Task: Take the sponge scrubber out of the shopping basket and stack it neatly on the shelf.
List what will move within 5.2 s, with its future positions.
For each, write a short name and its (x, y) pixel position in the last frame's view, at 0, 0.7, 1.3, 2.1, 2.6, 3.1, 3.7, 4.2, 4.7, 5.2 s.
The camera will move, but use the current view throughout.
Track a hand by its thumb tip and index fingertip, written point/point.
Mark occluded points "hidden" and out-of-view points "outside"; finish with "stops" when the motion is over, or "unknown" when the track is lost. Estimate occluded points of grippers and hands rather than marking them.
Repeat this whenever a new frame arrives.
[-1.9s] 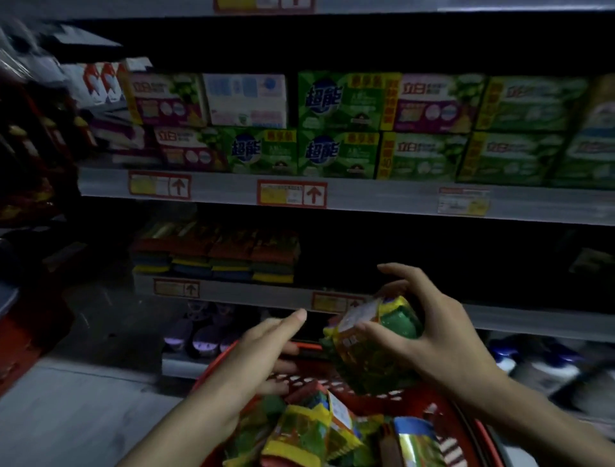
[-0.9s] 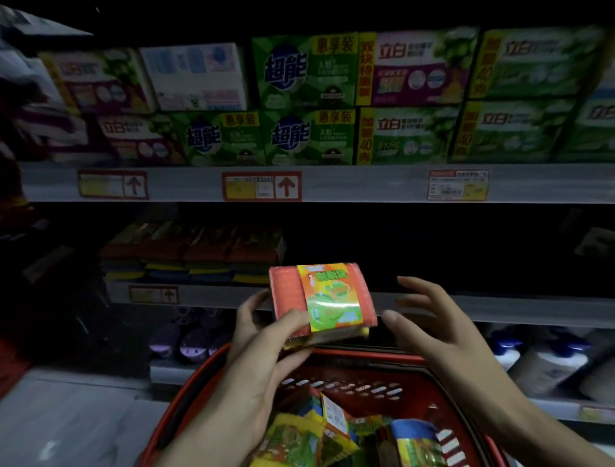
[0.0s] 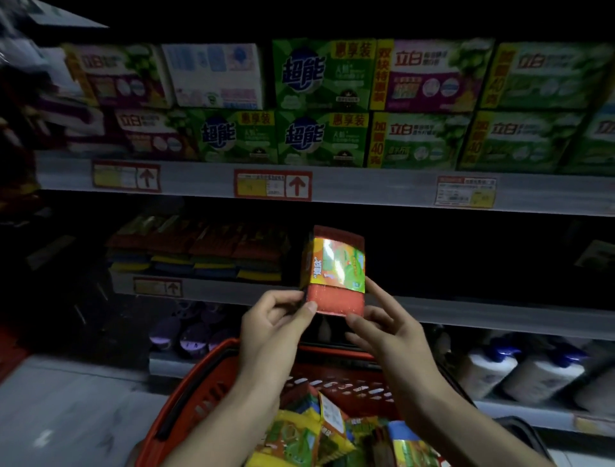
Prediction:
red-topped sponge scrubber pack: (334, 272) (315, 248) (308, 254) stops
red and yellow sponge scrubber pack: (322, 419) (322, 419) (322, 419) (322, 419) (322, 419) (322, 419) (311, 419) (303, 426) (310, 420) (371, 439)
green and yellow sponge scrubber pack: (286, 443) (286, 443) (286, 443) (286, 443) (286, 443) (286, 454) (265, 460) (243, 463) (246, 442) (231, 448)
left hand: (314, 306)/(308, 297) (293, 270)/(287, 256) (293, 277)/(276, 261) (283, 280)/(278, 265) (301, 311)/(305, 295) (316, 451)/(297, 388) outside/(265, 404) (257, 439)/(262, 419) (243, 412)/(247, 417) outside/(304, 435)
right hand: (350, 319)/(362, 276) (321, 305)/(333, 263) (320, 299)/(320, 267) (317, 299)/(323, 267) (338, 315)/(347, 274) (391, 447)/(384, 397) (326, 437)/(326, 389) (302, 460)/(310, 389) (304, 449)/(323, 388) outside/(378, 372)

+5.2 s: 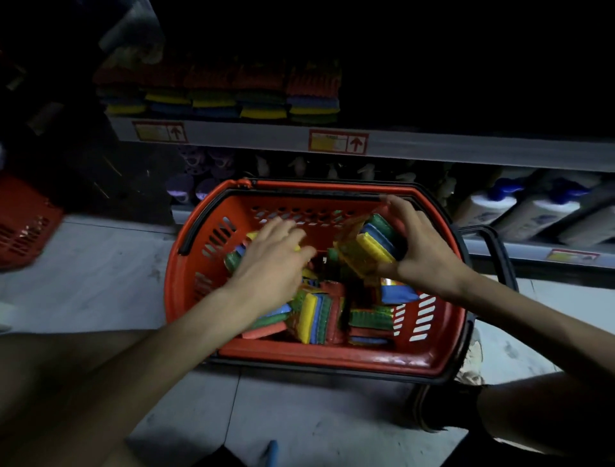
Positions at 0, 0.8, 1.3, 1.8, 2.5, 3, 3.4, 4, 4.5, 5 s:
red-topped sponge scrubber pack: (318, 315) (320, 314) (340, 234) (376, 165) (400, 119) (402, 81) (396, 68) (380, 69) (375, 66) (375, 66)
red and yellow sponge scrubber pack: (370, 245) (392, 276) (399, 284) (411, 265) (413, 226) (393, 214) (385, 189) (379, 173) (378, 170) (379, 162)
green and yellow sponge scrubber pack: (252, 254) (316, 276) stops
left hand: (298, 270)/(312, 250) (319, 313)/(340, 280) (323, 250)/(316, 216) (351, 189)/(347, 166) (369, 151)/(356, 130) (370, 112)/(361, 110) (365, 110)/(364, 91) (362, 123)/(339, 99) (366, 107)/(337, 96) (355, 109)/(347, 99)
right hand: (373, 271)/(381, 198) (387, 290)/(399, 240) (391, 259)/(386, 219) (426, 216)/(417, 150) (415, 186)/(447, 106) (401, 171)/(413, 119) (389, 141)/(407, 93) (378, 140)/(410, 96) (373, 131)/(403, 93) (373, 119)/(402, 79)

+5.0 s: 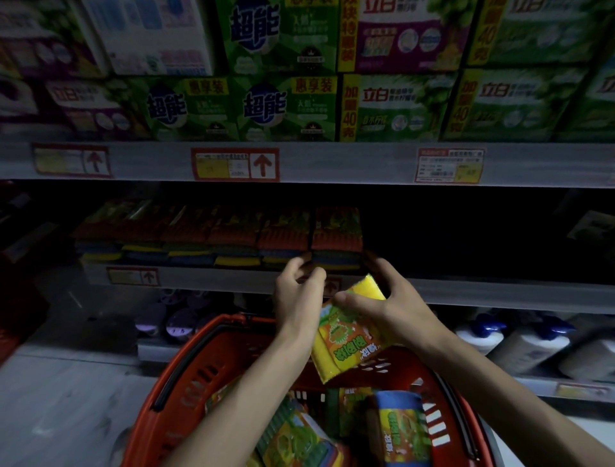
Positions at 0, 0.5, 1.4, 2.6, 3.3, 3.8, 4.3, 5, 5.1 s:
red and yellow sponge scrubber pack: (350, 329) (350, 328) (353, 329) (371, 307) (396, 322) (393, 346) (368, 302) (414, 298) (413, 291)
left hand: (323, 268)/(315, 256) (320, 270)/(312, 257) (321, 272)/(303, 254) (328, 288)/(328, 285) (358, 322)/(364, 310) (368, 362)/(371, 337) (358, 311)/(354, 303) (375, 321)/(354, 304) (376, 317)/(355, 302)
right hand: (337, 291)/(362, 256) (337, 291)/(358, 258) (341, 296)/(356, 261) (407, 322)/(415, 254) (454, 319)/(399, 302) (444, 346)/(403, 311) (422, 299)/(393, 298) (444, 304)/(435, 308) (438, 319)/(433, 318)

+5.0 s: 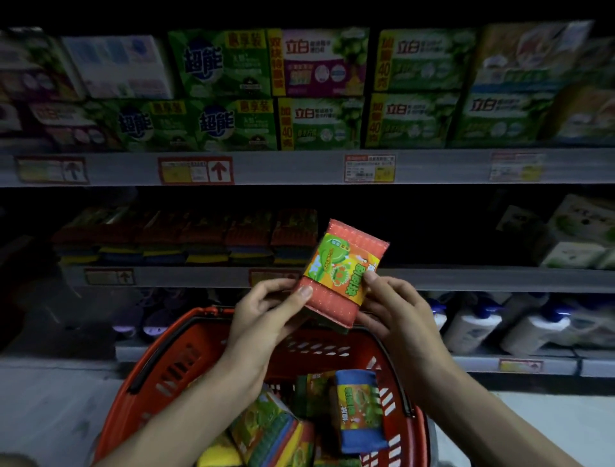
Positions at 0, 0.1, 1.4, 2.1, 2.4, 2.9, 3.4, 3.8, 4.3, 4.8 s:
red and yellow sponge scrubber pack: (341, 273) (339, 268) (360, 226) (345, 230) (344, 234) stops
left hand: (310, 293)/(299, 285) (310, 290)/(300, 283) (336, 255)/(331, 241) (333, 265)/(318, 248) (331, 261)/(315, 247) (326, 261)/(315, 249) (326, 265)/(316, 250) (325, 280)/(320, 261) (256, 361)/(256, 323) (174, 418)/(182, 359)
right hand: (365, 278)/(365, 284) (361, 290)/(363, 292) (372, 271)/(377, 248) (364, 269)/(363, 242) (360, 265)/(365, 240) (364, 265)/(375, 243) (368, 274)/(363, 244) (370, 284)/(373, 250) (345, 355)/(352, 298) (345, 410)/(352, 357)

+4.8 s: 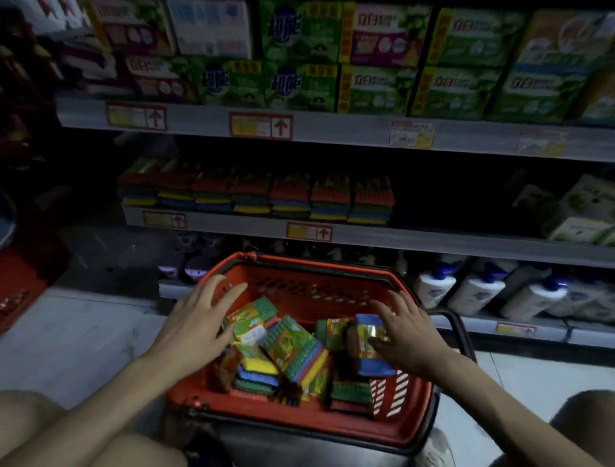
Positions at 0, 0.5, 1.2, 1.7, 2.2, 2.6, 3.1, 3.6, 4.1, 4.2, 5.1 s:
green and yellow sponge scrubber pack: (293, 350) (293, 350) (293, 350) (293, 350) (293, 350) (293, 350) (385, 357) (399, 372) (400, 377) (405, 362) (463, 323)
green-topped sponge scrubber pack: (250, 322) (250, 322) (250, 322) (250, 322) (250, 322) (250, 322) (336, 323) (336, 328) (354, 303) (361, 297) (385, 254)
red shopping basket: (306, 351) (306, 351) (373, 351) (401, 356) (401, 354) (404, 353) (397, 353) stops
left hand: (232, 328)/(237, 286) (208, 368)/(210, 322) (267, 339)/(265, 293) (300, 344)/(295, 295) (308, 339)/(301, 292) (324, 349)/(322, 307) (356, 350)/(351, 326) (346, 339)/(339, 297) (374, 327)/(360, 279) (383, 323)/(372, 273) (393, 266)/(405, 211)
right hand: (368, 337)/(374, 299) (369, 351)/(379, 328) (465, 384)/(459, 345) (490, 383)/(490, 354) (499, 384)/(495, 363) (486, 382)/(488, 354) (404, 349)/(419, 353) (409, 374)/(421, 337) (409, 389)/(424, 366) (412, 375)/(432, 353) (479, 288)/(477, 257)

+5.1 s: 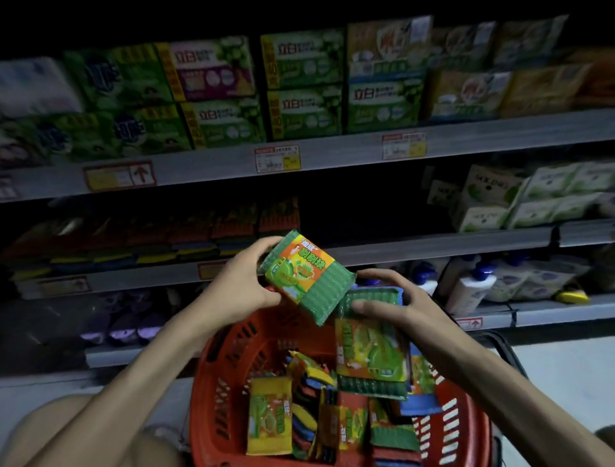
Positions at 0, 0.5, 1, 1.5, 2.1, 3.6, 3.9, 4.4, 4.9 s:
green and yellow sponge scrubber pack: (371, 342) (372, 326) (363, 316) (358, 323) (342, 300) (341, 280) (339, 282) (341, 284) (366, 279)
green-topped sponge scrubber pack: (307, 275) (324, 243) (336, 231) (344, 234) (338, 216) (320, 213) stops
left hand: (282, 297)/(289, 236) (305, 274)/(299, 212) (334, 239)/(310, 212) (333, 247)/(316, 243) (324, 237)/(309, 233) (301, 240)/(302, 225) (301, 238)/(297, 225) (298, 238)/(295, 227) (312, 238)/(319, 233)
right hand: (356, 308)/(357, 274) (358, 296)/(359, 243) (346, 287)/(350, 255) (346, 293)/(356, 254) (335, 275)/(346, 237) (332, 261)/(341, 225) (324, 263)/(341, 227) (326, 261)/(346, 229) (356, 253)/(360, 215)

